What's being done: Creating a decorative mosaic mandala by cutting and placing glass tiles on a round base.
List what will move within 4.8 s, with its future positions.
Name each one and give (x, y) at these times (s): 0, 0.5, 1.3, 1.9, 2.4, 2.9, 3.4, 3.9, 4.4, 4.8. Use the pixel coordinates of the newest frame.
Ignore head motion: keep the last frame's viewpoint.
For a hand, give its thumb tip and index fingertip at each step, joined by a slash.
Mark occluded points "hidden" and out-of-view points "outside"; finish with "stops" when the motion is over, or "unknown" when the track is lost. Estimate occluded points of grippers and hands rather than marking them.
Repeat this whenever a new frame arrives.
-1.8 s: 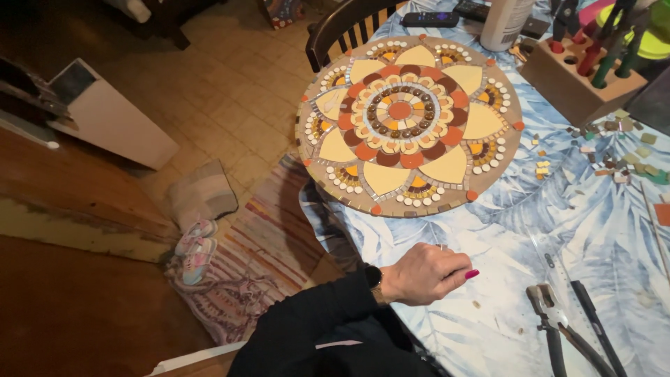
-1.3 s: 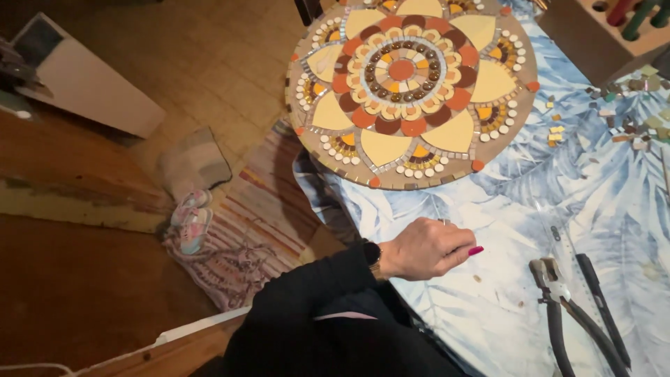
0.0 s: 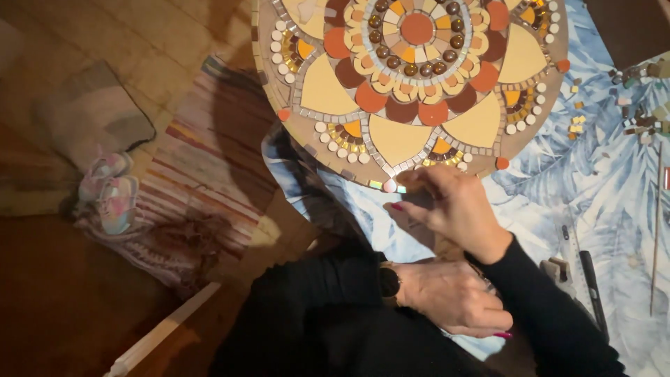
right hand: (404, 209)/(410, 184) (392, 198)/(402, 178) (389, 194)/(398, 181) (389, 192)/(399, 183) (388, 189)/(398, 183) (404, 198)/(407, 182) stops

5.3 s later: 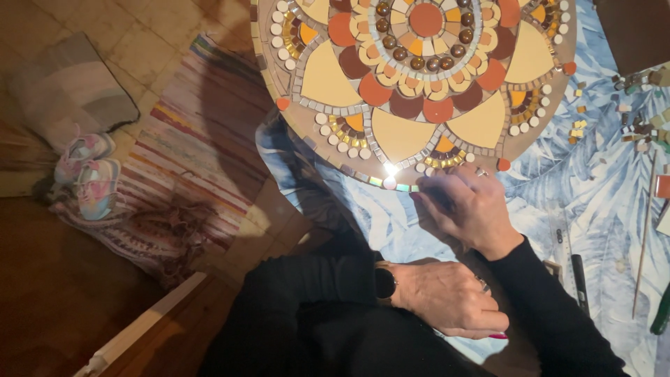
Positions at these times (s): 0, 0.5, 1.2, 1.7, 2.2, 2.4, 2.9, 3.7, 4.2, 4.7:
left hand: (495, 329)/(483, 317) (493, 329)/(481, 316) (495, 323)/(479, 312) (492, 321)/(476, 310) stops
right hand: (422, 195)/(426, 182) (422, 195)/(425, 181) (426, 193)/(430, 176) (431, 191)/(440, 182) (431, 188)/(440, 182) (431, 189)/(439, 181) (430, 190)/(439, 181) (443, 192)/(453, 180) (444, 192)/(450, 180) (451, 194)/(458, 177)

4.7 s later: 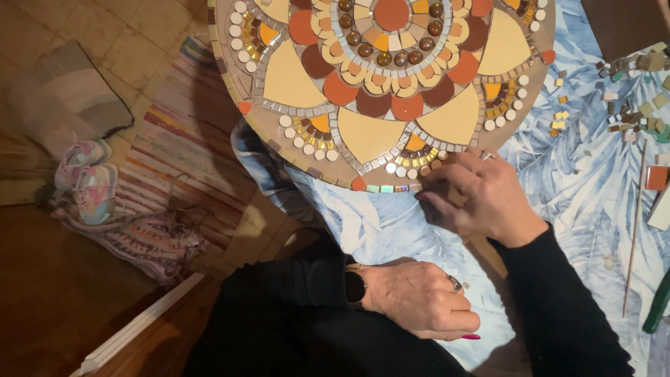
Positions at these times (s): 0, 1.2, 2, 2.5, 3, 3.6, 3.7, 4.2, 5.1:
left hand: (467, 324)/(452, 317) (469, 324)/(452, 315) (470, 325)/(452, 316) (468, 324)/(453, 316) (472, 328)/(455, 316) (480, 332)/(464, 321) (478, 331)/(465, 321) (479, 329)/(464, 319) (479, 326)/(463, 317)
right hand: (427, 196)/(433, 178) (433, 192)/(437, 178) (422, 197)/(437, 178) (422, 191)/(438, 180) (422, 195)/(436, 179) (435, 201)/(471, 184) (435, 199)/(473, 185) (436, 193)/(474, 182) (460, 195)/(464, 175)

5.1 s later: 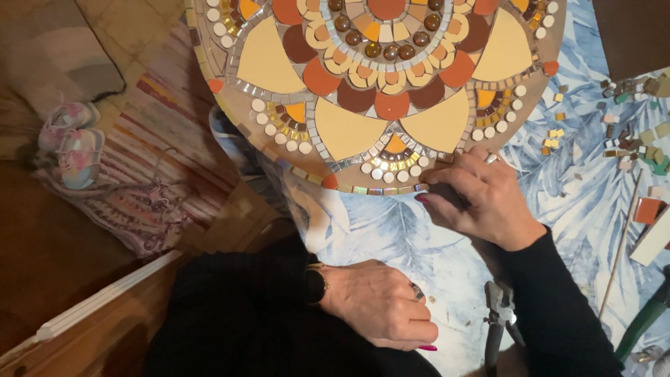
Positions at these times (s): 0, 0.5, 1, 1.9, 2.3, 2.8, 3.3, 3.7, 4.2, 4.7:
right hand: (426, 199)/(432, 178) (424, 192)/(433, 182) (423, 192)/(433, 182) (436, 198)/(441, 173) (443, 188)/(447, 175) (442, 191)/(445, 178) (488, 200)/(503, 180) (509, 210)/(493, 182) (511, 228)/(492, 184) (466, 185)/(478, 164)

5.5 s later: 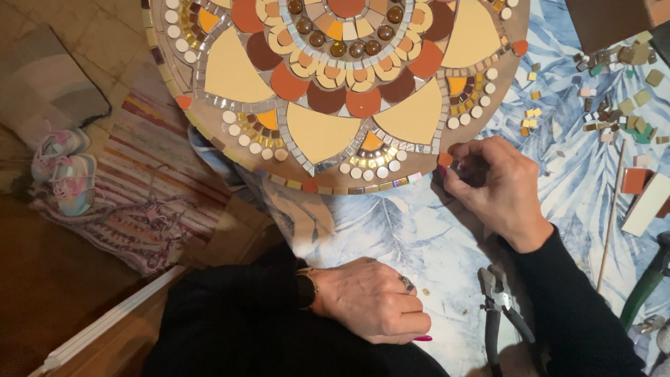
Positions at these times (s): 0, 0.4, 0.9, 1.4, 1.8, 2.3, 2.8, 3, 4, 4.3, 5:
small gold-green rectangular tile: (428, 170) (428, 170) (436, 181) (443, 192) (440, 194) (441, 208) (436, 205) (435, 205) (427, 169) stops
right hand: (451, 174)/(457, 155) (484, 192)/(472, 163) (440, 212)/(440, 196) (463, 209)/(456, 189) (449, 209)/(448, 195) (450, 224)/(446, 192) (451, 217)/(447, 198) (449, 215)/(443, 197) (438, 172)/(435, 162) (432, 183)/(432, 165) (434, 174)/(436, 165)

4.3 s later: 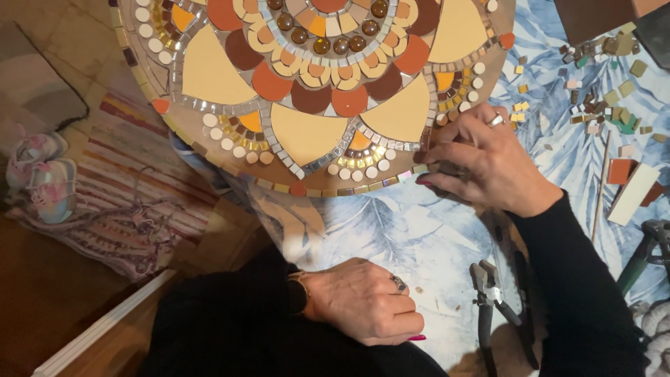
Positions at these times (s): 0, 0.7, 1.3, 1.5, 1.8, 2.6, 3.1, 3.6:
right hand: (423, 182)/(423, 164) (425, 173)/(427, 164) (426, 176)/(426, 160) (440, 172)/(446, 151) (440, 169)/(445, 148) (445, 170)/(447, 154) (441, 170)/(444, 153) (441, 168)/(442, 151)

